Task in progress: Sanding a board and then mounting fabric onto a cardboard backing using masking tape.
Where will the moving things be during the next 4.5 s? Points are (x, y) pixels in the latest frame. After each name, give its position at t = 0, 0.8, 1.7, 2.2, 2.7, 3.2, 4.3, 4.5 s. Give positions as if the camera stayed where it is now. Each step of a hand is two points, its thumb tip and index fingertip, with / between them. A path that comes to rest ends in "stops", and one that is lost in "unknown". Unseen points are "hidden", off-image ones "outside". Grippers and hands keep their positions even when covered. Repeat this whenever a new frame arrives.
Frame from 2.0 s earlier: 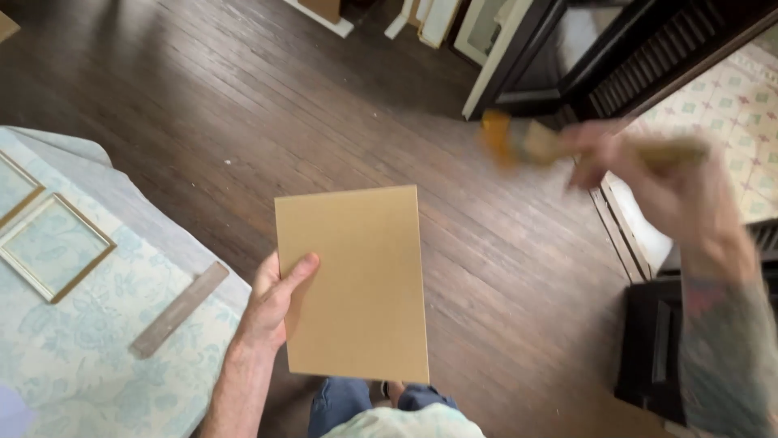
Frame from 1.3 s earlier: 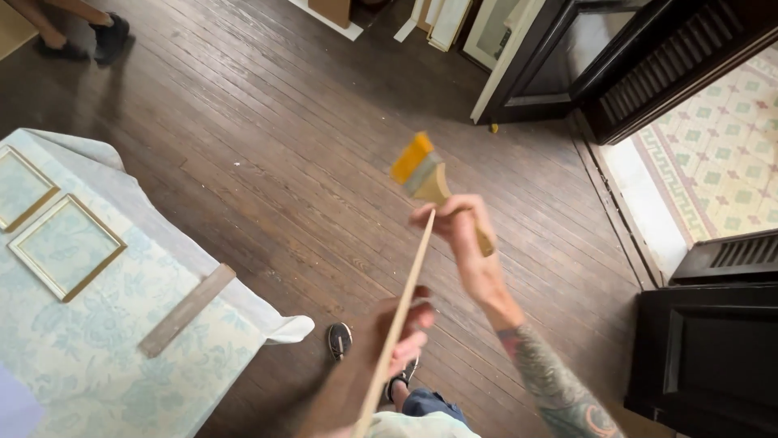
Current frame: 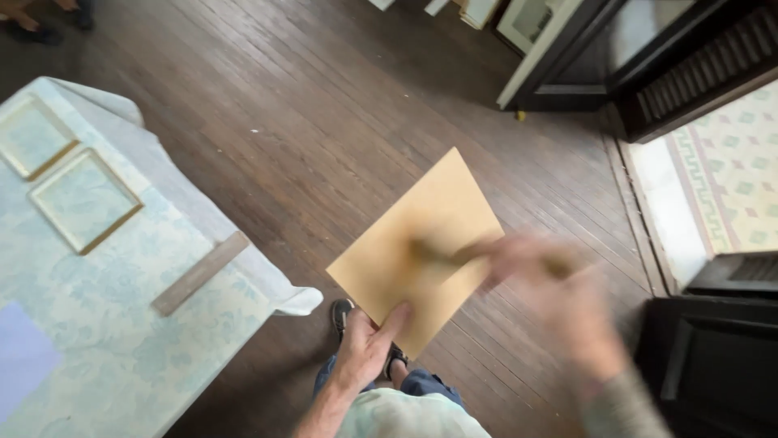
large tan board: (416, 253) (411, 249) (399, 205) (425, 237) (410, 225) (369, 239) (6, 274) (14, 265)
wooden paintbrush with orange bristles: (459, 253) (440, 357) (455, 287) (463, 249) (418, 370) (590, 211) (217, 275) (183, 281)
left hand: (408, 313)/(394, 338) (375, 299)/(373, 290) (374, 262)/(386, 256) (381, 255)/(399, 243) (354, 239)/(377, 227) (311, 263)/(335, 245) (43, 292)/(31, 300) (43, 279)/(33, 285)
right hand: (498, 261)/(479, 256) (491, 343)/(469, 326) (480, 412)/(464, 410) (481, 297)/(459, 267) (441, 387)/(432, 379) (597, 225)/(575, 220) unknown

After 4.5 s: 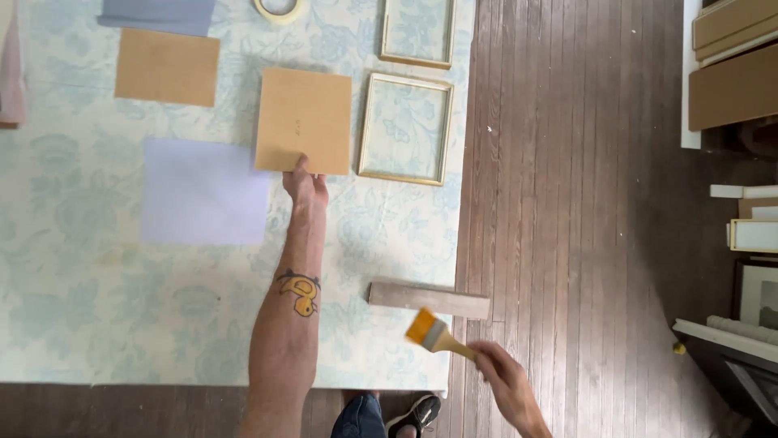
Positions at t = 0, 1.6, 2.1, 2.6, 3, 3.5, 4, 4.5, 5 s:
wooden paintbrush with orange bristles: (447, 341) (339, 195) stops
small brown backing board: (168, 67) (168, 67) (168, 67) (168, 67) (168, 67) (168, 67) (168, 67) (173, 66) outside

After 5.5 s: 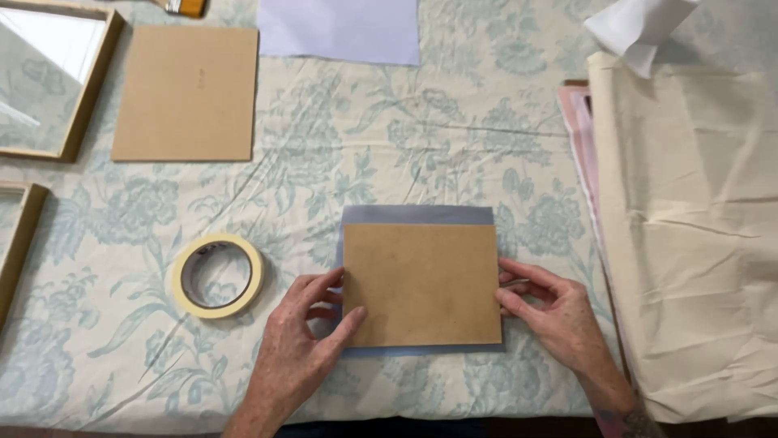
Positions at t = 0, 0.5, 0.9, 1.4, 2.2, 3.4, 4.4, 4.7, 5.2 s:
grey-blue fabric piece: (419, 280) (419, 280) (419, 280) (419, 280) (419, 280) (419, 280) (408, 265) stops
left hand: (360, 309)/(346, 269) (362, 295)/(346, 258) (358, 300)/(343, 261) (344, 291)/(339, 263) (336, 286)/(339, 263) (364, 294)/(367, 279) (378, 217)/(384, 202) (381, 220)/(382, 224) (384, 245)/(392, 230)
right hand: (500, 294)/(499, 260) (500, 290)/(498, 257) (507, 283)/(499, 260) (508, 290)/(502, 261) (503, 296)/(502, 265) (486, 306)/(479, 273) (446, 234)/(439, 194) (442, 231)/(436, 209) (445, 237)/(440, 227)

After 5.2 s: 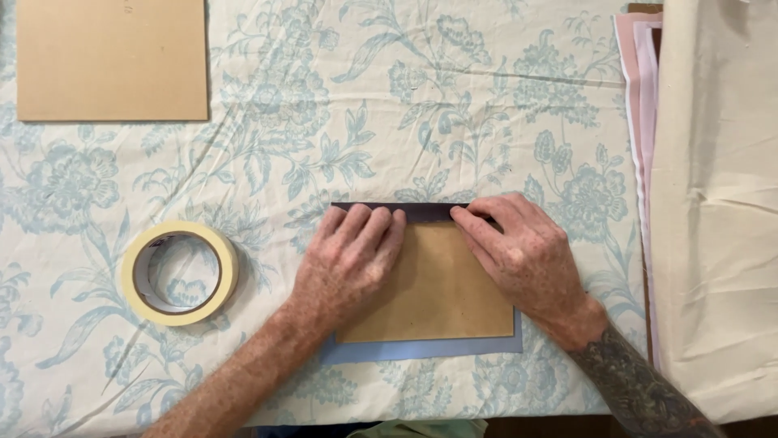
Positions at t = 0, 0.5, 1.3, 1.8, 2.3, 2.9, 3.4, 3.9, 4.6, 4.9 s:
roll of masking tape: (179, 273) (179, 273) (188, 268) (252, 320) (258, 320) (210, 291) (200, 292) (200, 292) (238, 333) (235, 336)
left hand: (388, 231)/(397, 213) (389, 233)/(397, 213) (230, 314)/(218, 273) (194, 348)/(192, 328) (302, 363)/(258, 336) (250, 336)/(225, 297) unknown
right hand: (463, 221)/(457, 210) (467, 224)/(460, 210) (335, 278)/(318, 241) (280, 348)/(272, 295) (300, 367)/(294, 332) (322, 416)/(304, 303) unknown

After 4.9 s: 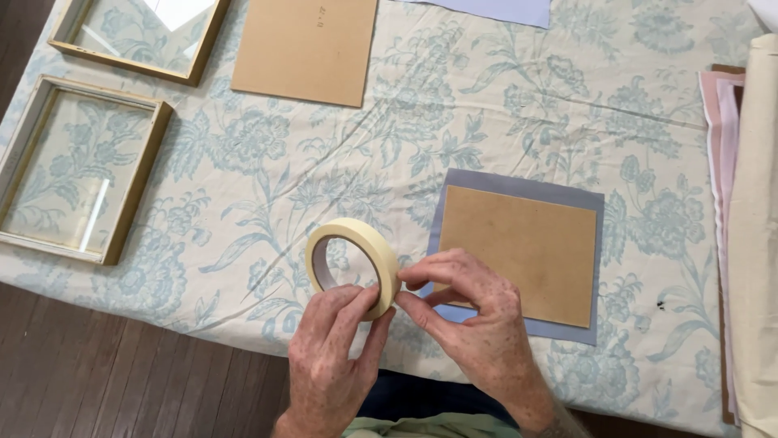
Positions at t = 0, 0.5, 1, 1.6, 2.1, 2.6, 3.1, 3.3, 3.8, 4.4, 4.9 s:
roll of masking tape: (351, 268) (358, 270) (377, 269) (396, 272) (388, 276) (386, 278) (388, 275) (385, 274) (370, 279) (366, 280) (379, 271)
left hand: (389, 309)/(377, 288) (394, 312)/(389, 287) (412, 314)/(408, 286) (428, 318)/(425, 292) (421, 320)/(419, 301) (419, 320)/(418, 301) (419, 317)/(418, 295) (417, 314)/(418, 297) (409, 307)/(413, 260) (406, 297)/(415, 276) (423, 286)/(418, 283)
right hand: (397, 296)/(404, 277) (408, 299)/(440, 295) (426, 300)/(459, 295) (446, 292)/(453, 271) (448, 277)/(452, 281) (440, 284)/(444, 278) (444, 292)/(441, 265) (437, 288)/(438, 273) (442, 270)/(435, 275) (468, 269)/(463, 272) (428, 296)/(431, 256)

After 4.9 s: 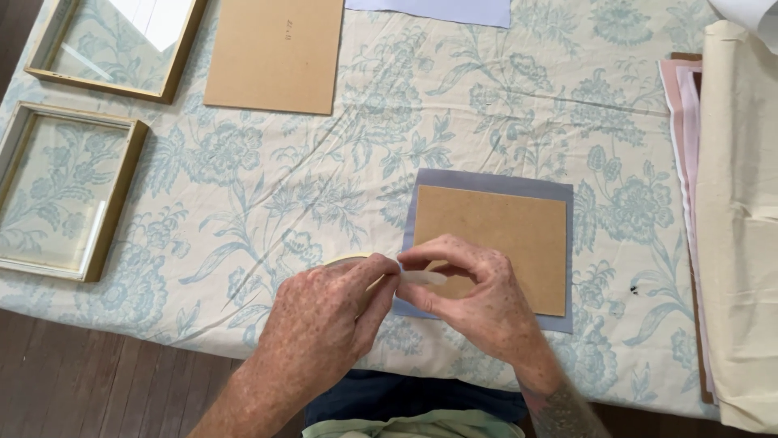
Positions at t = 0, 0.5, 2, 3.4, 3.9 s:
roll of masking tape: (350, 274) (351, 272) (300, 207) stops
short strip of masking tape: (421, 279) (428, 278) (524, 241) (503, 164) (489, 161)
left hand: (393, 285)/(389, 283) (394, 279)/(384, 284) (435, 249)/(442, 227) (482, 165)/(480, 171) (468, 162)/(476, 161)
right hand: (396, 295)/(397, 256) (404, 284)/(406, 274) (531, 249)/(534, 215) (520, 154)/(510, 148) (504, 157)/(503, 156)

